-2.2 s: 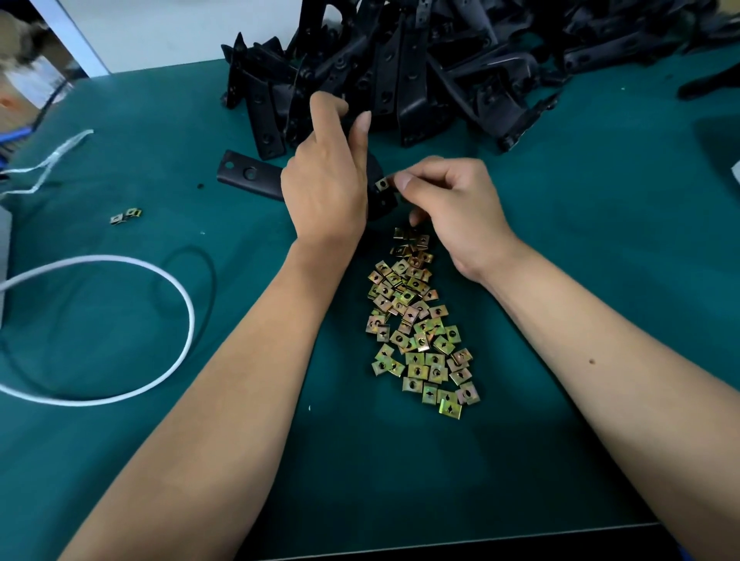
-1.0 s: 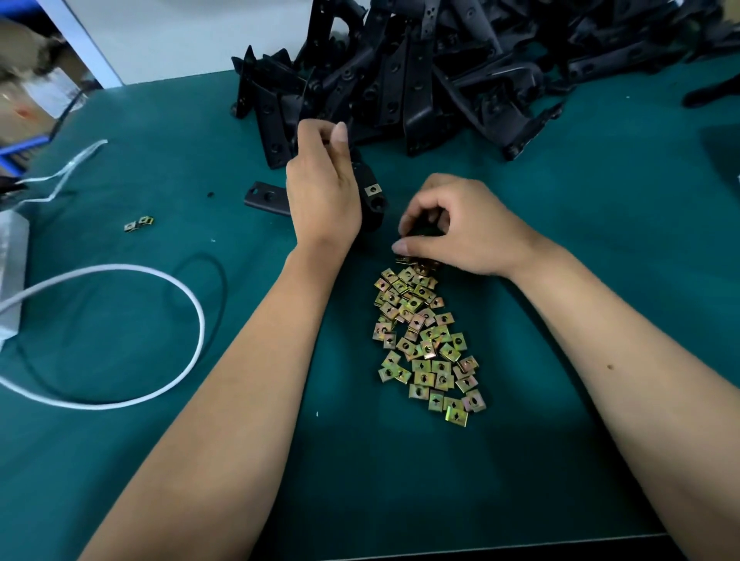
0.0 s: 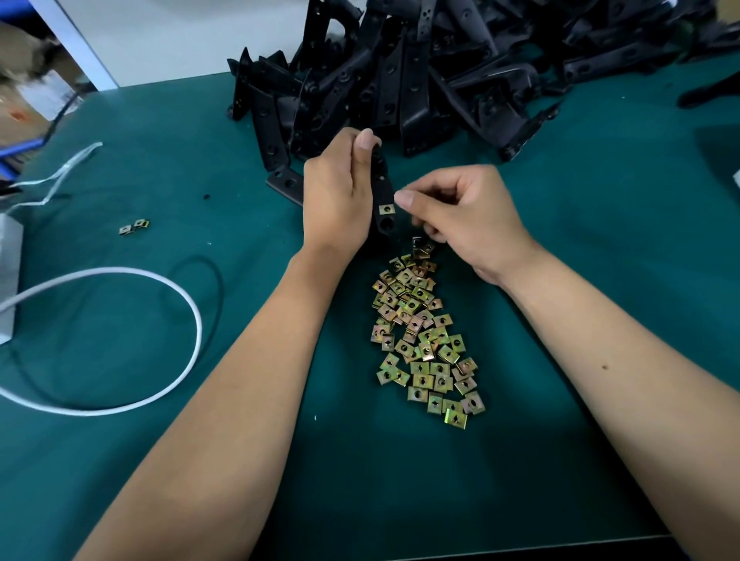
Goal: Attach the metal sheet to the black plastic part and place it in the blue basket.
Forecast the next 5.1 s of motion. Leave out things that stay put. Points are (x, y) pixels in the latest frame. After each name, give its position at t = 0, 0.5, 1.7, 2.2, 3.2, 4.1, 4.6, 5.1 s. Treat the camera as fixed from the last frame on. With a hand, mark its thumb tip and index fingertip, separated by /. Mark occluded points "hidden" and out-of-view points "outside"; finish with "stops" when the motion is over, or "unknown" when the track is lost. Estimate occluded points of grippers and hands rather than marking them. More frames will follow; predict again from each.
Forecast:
black plastic bracket: (379, 191) (376, 188) (401, 197) (408, 208) (388, 196) (665, 173) outside outside
brass metal clip: (386, 209) (383, 206) (405, 222) (410, 228) (395, 204) hidden hidden hidden
brass metal clip: (417, 194) (405, 203) (417, 179) (410, 190) (383, 175) hidden hidden hidden
left hand: (359, 131)/(372, 147) (355, 129)/(372, 148) (384, 136)/(392, 149) (396, 137)/(397, 152) (362, 125)/(352, 150) outside outside outside
right hand: (399, 196)/(399, 197) (409, 193)/(411, 193) (423, 172)/(425, 193) (415, 178)/(422, 202) (404, 188)/(396, 198) outside outside outside

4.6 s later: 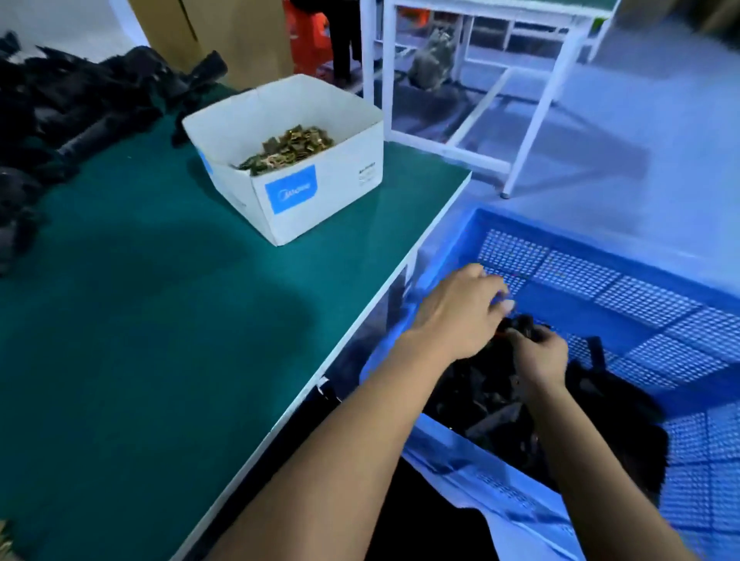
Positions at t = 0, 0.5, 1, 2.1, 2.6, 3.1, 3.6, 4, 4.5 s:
black plastic bracket: (509, 327) (479, 356) hidden hidden hidden hidden hidden hidden hidden
left hand: (507, 301)/(497, 297) (475, 288)/(474, 297) (260, 149)/(275, 178) outside outside outside outside outside outside
right hand: (504, 329)/(507, 336) (496, 316)/(492, 312) (282, 213)/(276, 220) outside outside outside outside outside outside

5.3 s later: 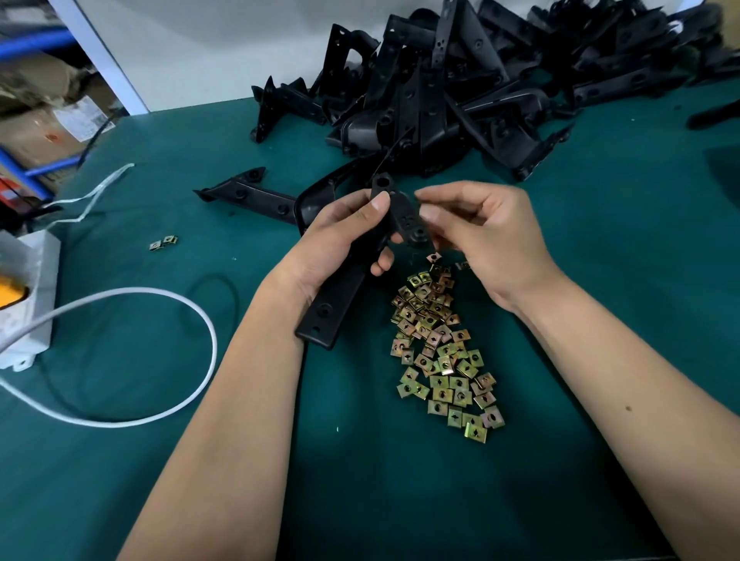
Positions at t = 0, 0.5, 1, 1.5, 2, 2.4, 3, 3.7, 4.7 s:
black plastic bracket: (361, 254) (370, 260) (375, 263) (376, 265) (374, 266) (367, 254) (352, 251) (358, 255) (357, 255)
brass metal clip: (421, 204) (427, 202) (426, 206) (423, 210) (418, 207) (399, 189) (374, 182) (390, 189) (378, 183)
brass metal clip: hidden hidden hidden hidden hidden hidden (430, 236) (415, 215) (404, 209)
left hand: (385, 199)/(402, 212) (402, 211)/(412, 219) (411, 217)/(418, 223) (414, 217)/(420, 224) (409, 215)/(414, 215) (394, 198)/(396, 204) (394, 224)/(378, 194) (405, 232)/(389, 199) (396, 219)/(380, 199)
right hand: (425, 211)/(419, 199) (435, 200)/(425, 207) (433, 203)/(428, 205) (428, 205)/(427, 208) (436, 192)/(420, 213) (458, 173)/(430, 194) (428, 225)/(435, 228) (419, 208)/(420, 203) (418, 211)/(408, 205)

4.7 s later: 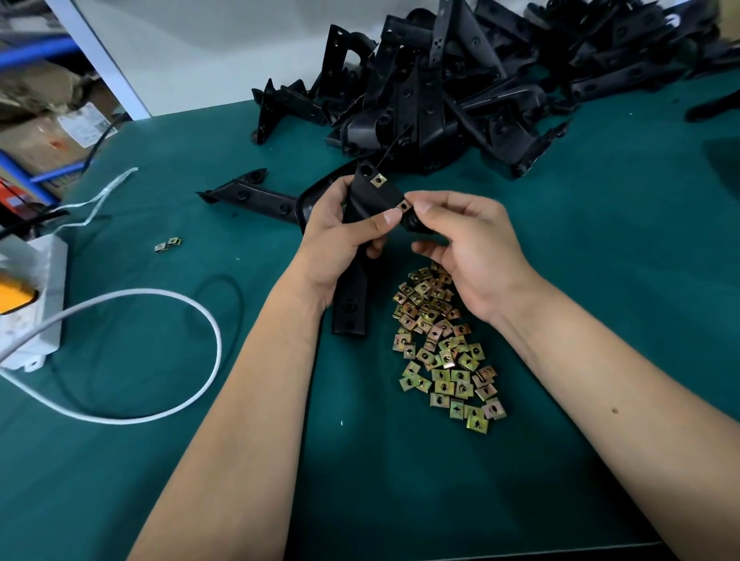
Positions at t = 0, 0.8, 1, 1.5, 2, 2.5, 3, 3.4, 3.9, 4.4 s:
black plastic bracket: (358, 252) (374, 247) (463, 246) outside outside hidden hidden hidden hidden hidden
brass metal clip: (378, 180) (397, 182) hidden hidden hidden hidden hidden hidden hidden hidden
brass metal clip: (404, 206) (421, 211) hidden hidden hidden hidden hidden hidden hidden hidden
black plastic bracket: (317, 190) (317, 190) (317, 190) (317, 190) (317, 190) (317, 190) (317, 190) (288, 209) (318, 163) (309, 192)
left hand: (396, 216)/(380, 197) (389, 193)/(391, 174) (498, 176)/(500, 160) outside outside outside (310, 212)/(318, 195) (253, 217)/(261, 204) (369, 187)/(363, 187) (353, 199)/(355, 200)
right hand: (417, 207)/(407, 202) (408, 225)/(419, 222) (495, 208)/(508, 199) outside outside outside (383, 244)/(375, 222) (318, 228)/(291, 190) (368, 156)/(361, 117) (439, 278)/(438, 266)

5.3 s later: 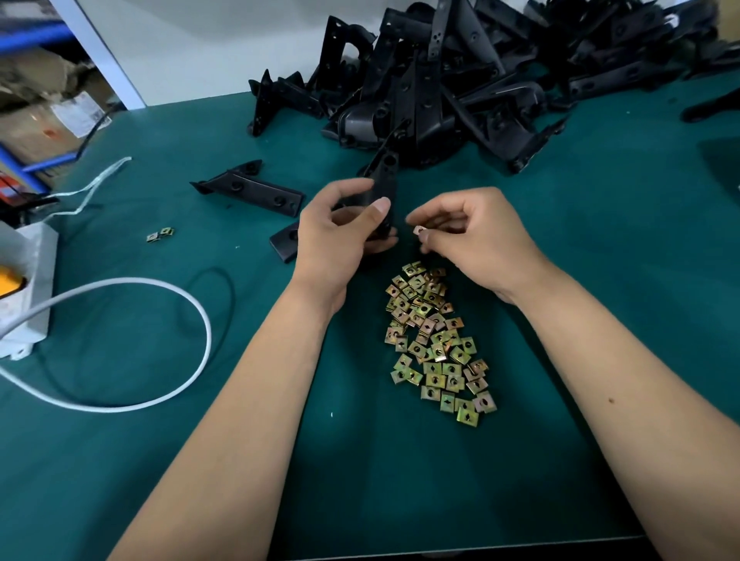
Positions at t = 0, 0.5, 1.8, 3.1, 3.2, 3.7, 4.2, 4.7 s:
black plastic bracket: (364, 199) (399, 208) (400, 204) (328, 201) (325, 199) (328, 202) (351, 203) (375, 217)
brass metal clip: (420, 231) (415, 213) (417, 207) (350, 213) (351, 215) (356, 215) (378, 207) (399, 216)
brass metal clip: hidden hidden hidden (409, 242) (407, 243) (414, 230) (425, 205) (434, 200)
left hand: (383, 206)/(372, 193) (401, 244)/(391, 199) (405, 241)/(391, 194) (365, 217)/(351, 190) (363, 213)/(353, 194) (364, 218)/(354, 197) (382, 216)/(374, 190) (403, 224)/(396, 196)
right hand: (420, 239)/(408, 220) (422, 221)/(419, 207) (418, 220)/(424, 210) (407, 243)/(411, 234) (407, 242)/(411, 237) (424, 233)/(412, 214) (437, 201)/(429, 206) (440, 203)/(434, 205)

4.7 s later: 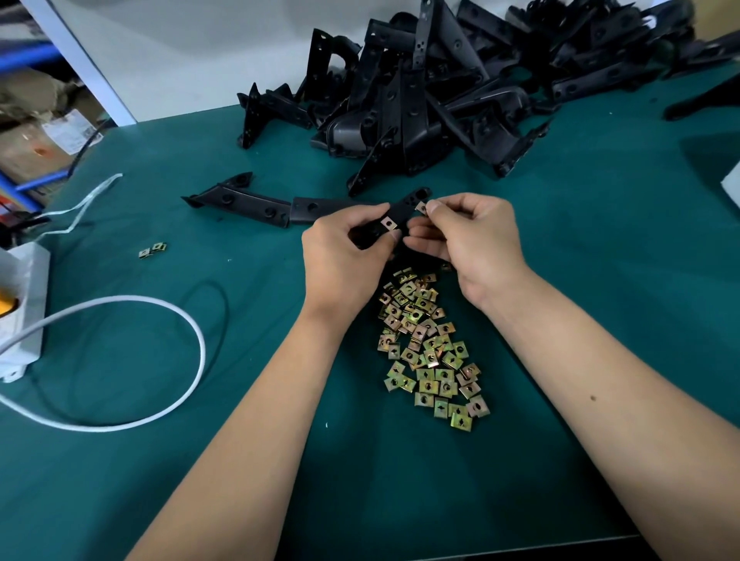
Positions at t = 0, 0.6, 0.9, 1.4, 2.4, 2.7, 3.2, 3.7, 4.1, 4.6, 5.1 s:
black plastic bracket: (364, 226) (371, 231) (366, 229) (379, 209) (417, 179) outside outside outside hidden hidden hidden
brass metal clip: (388, 223) (394, 229) (382, 226) (378, 237) (408, 217) hidden hidden hidden hidden hidden hidden
brass metal clip: (422, 207) (423, 211) (413, 213) (411, 235) (447, 220) outside hidden hidden hidden hidden hidden
black plastic bracket: (237, 201) (237, 201) (237, 201) (237, 201) (237, 201) (237, 201) (237, 201) (237, 201) (237, 201) (237, 201) (249, 216)
left hand: (393, 232)/(385, 204) (395, 239)/(390, 212) (384, 240)/(384, 216) (373, 251)/(385, 222) (416, 227)/(422, 199) outside outside outside outside (339, 189)/(347, 183) (227, 191)/(209, 212)
right hand: (429, 209)/(423, 212) (429, 213)/(425, 215) (419, 215)/(427, 191) (406, 249)/(404, 216) (437, 229)/(443, 204) outside outside outside outside (380, 244)/(380, 225) (289, 236)/(273, 241)

